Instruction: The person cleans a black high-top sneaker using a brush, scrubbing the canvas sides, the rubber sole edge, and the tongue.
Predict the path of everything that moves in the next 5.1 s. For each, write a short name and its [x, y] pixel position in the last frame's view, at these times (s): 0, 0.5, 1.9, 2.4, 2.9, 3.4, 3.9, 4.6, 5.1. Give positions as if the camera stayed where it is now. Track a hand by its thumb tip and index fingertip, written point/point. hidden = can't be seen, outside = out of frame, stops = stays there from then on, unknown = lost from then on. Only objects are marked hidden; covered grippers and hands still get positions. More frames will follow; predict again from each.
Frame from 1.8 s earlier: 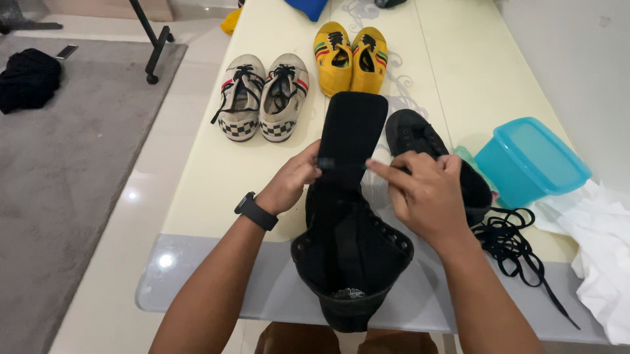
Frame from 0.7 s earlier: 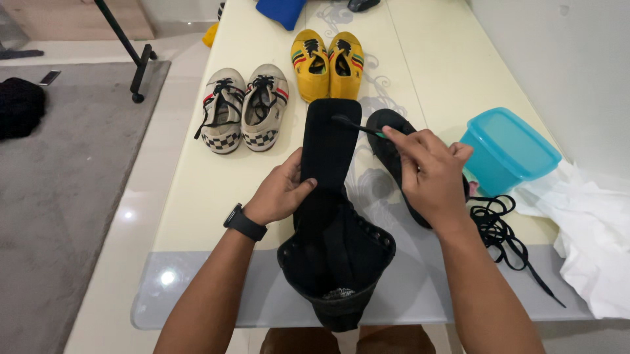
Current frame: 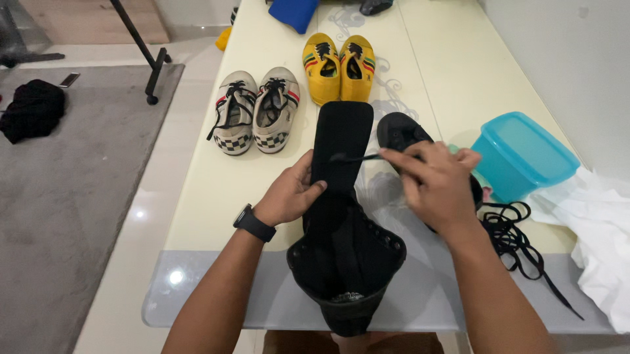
black and green toothbrush: [380, 156] [366, 173] [365, 185] [374, 179] [366, 174] [357, 174] [381, 177] [394, 131] [369, 168]
left hand: [323, 189]/[331, 158] [326, 200]/[335, 159] [321, 177]/[331, 157] [314, 165]/[326, 148] [323, 196]/[335, 153] [323, 208]/[334, 158] [321, 172]/[327, 145] [322, 173]/[329, 148] [317, 184]/[332, 158]
right hand: [407, 176]/[377, 160] [396, 193]/[366, 184] [380, 197]/[368, 195] [390, 191]/[378, 183] [388, 185]/[369, 179] [381, 187]/[359, 179] [396, 188]/[381, 186] [412, 149]/[403, 134] [391, 179]/[372, 172]

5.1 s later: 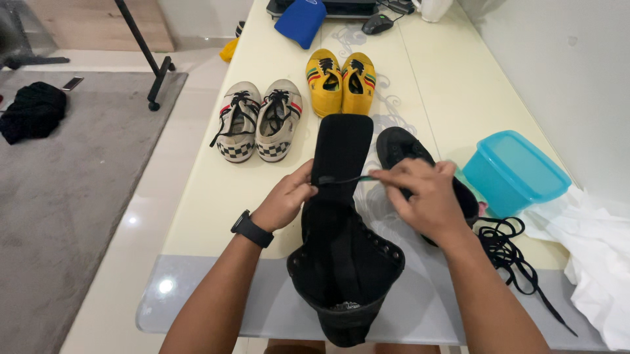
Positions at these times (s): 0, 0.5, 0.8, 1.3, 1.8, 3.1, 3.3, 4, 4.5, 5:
black and green toothbrush: [368, 178] [372, 177] [378, 179] [367, 172] [392, 148] [359, 170] [364, 173] [377, 191] [381, 179] [400, 152]
left hand: [317, 192]/[332, 168] [319, 172]/[331, 157] [317, 173]/[329, 159] [332, 198]/[339, 169] [329, 200]/[335, 172] [329, 200]/[332, 168] [325, 215]/[333, 174] [321, 178]/[330, 160] [317, 178]/[325, 160] [319, 177]/[327, 155]
right hand: [389, 189]/[371, 182] [391, 193]/[375, 186] [399, 190]/[381, 188] [391, 187]/[370, 180] [411, 167]/[397, 152] [379, 186]/[362, 173] [387, 190]/[370, 179] [394, 205]/[380, 198] [398, 188]/[381, 185] [420, 162]/[404, 153]

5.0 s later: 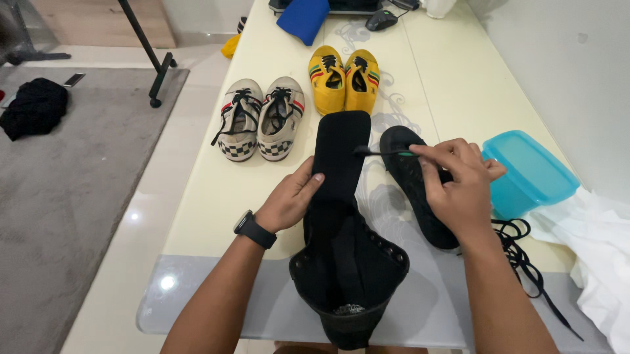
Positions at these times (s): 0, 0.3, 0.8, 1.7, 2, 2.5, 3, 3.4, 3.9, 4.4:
black and green toothbrush: [405, 152] [395, 145] [371, 163] [379, 191] [380, 184] [374, 192] [374, 196] [390, 176] [401, 151] [380, 153]
left hand: [322, 177]/[330, 155] [323, 182]/[333, 160] [312, 178]/[330, 162] [323, 186]/[334, 164] [326, 195]/[336, 164] [324, 193]/[332, 161] [325, 191]/[333, 161] [319, 186]/[326, 162] [318, 188]/[326, 165] [321, 189]/[330, 168]
right hand: [425, 163]/[409, 154] [410, 160]/[401, 147] [395, 176]/[377, 166] [399, 201]/[382, 199] [403, 199]/[384, 195] [380, 211]/[368, 203] [379, 213]/[369, 206] [408, 186]/[397, 182] [419, 164]/[410, 155] [394, 171]/[386, 155]

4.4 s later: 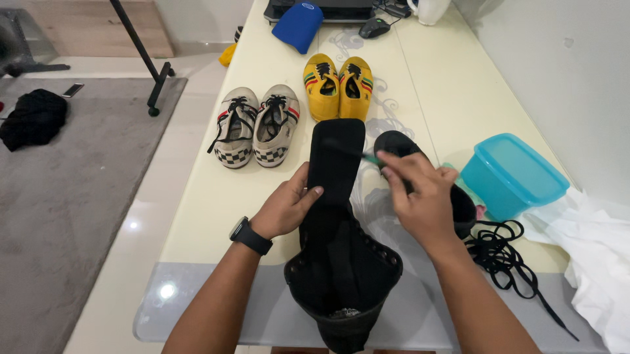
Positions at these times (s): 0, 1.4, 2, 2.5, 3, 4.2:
black high-top sneaker: [339, 248] [339, 255] [322, 255] [325, 243] stops
black and green toothbrush: [371, 158] [459, 134] [410, 155] [379, 164] [357, 196] [380, 158]
left hand: [315, 194]/[324, 173] [322, 206]/[330, 182] [326, 206]/[328, 199] [316, 179]/[317, 171] [315, 180]/[315, 172] [316, 188]/[326, 174]
right hand: [386, 175]/[377, 160] [474, 152]/[471, 138] [428, 167]/[420, 159] [403, 178]/[382, 169] [367, 211]/[350, 207] [395, 174]/[385, 165]

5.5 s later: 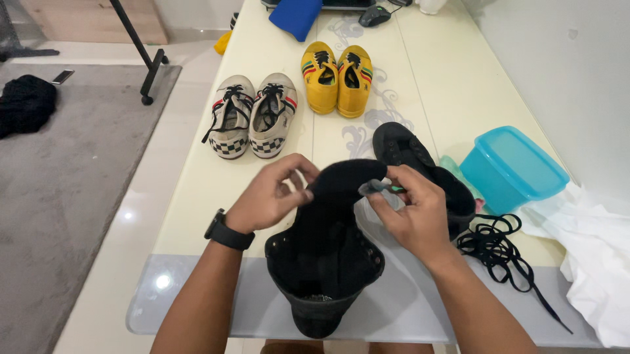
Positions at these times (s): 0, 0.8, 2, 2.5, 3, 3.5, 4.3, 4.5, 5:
black high-top sneaker: [326, 244] [330, 247] [324, 240] [330, 219] [330, 221] [343, 226] [329, 206] stops
black and green toothbrush: [395, 189] [386, 219] [362, 196] [391, 196] [395, 198] [396, 164] [319, 130] [390, 144] [375, 176]
left hand: [315, 196]/[320, 184] [334, 182]/[343, 199] [322, 207]/[299, 199] [317, 172]/[302, 169] [295, 174]/[284, 151] [299, 206]/[285, 175] [330, 244]/[297, 262] [339, 203]/[333, 202] [333, 202]/[305, 159]
right hand: [371, 194]/[376, 180] [359, 207]/[353, 194] [367, 230]/[363, 215] [386, 214]/[396, 209] [385, 195]/[400, 200] [391, 193]/[406, 182] [334, 138]/[330, 122] [380, 155]/[399, 137] [388, 178]/[391, 176]

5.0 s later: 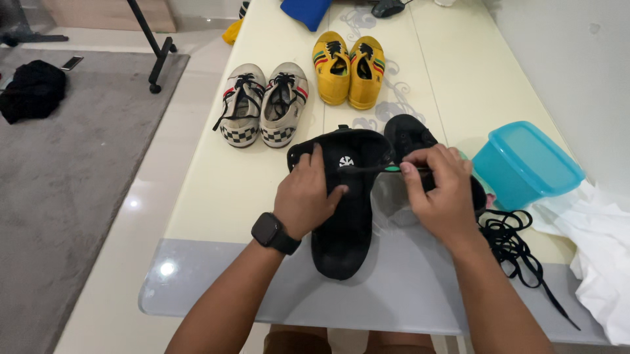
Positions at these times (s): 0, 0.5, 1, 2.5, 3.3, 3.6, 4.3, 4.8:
black and green toothbrush: [390, 168] [393, 169] [392, 184] [416, 217] [385, 183] [391, 191] [398, 209] [387, 184]
left hand: [345, 194]/[318, 150] [345, 186]/[338, 178] [340, 169]/[350, 158] [338, 172]/[347, 151] [339, 167]/[353, 165] [353, 187]/[358, 187] [345, 187]/[353, 179] [336, 181]/[347, 170]
right hand: [402, 170]/[406, 169] [406, 170]/[409, 170] [397, 187]/[410, 185] [421, 219]/[431, 225] [393, 184]/[402, 181] [396, 191]/[403, 187] [401, 206]/[402, 205] [396, 184]/[403, 180]

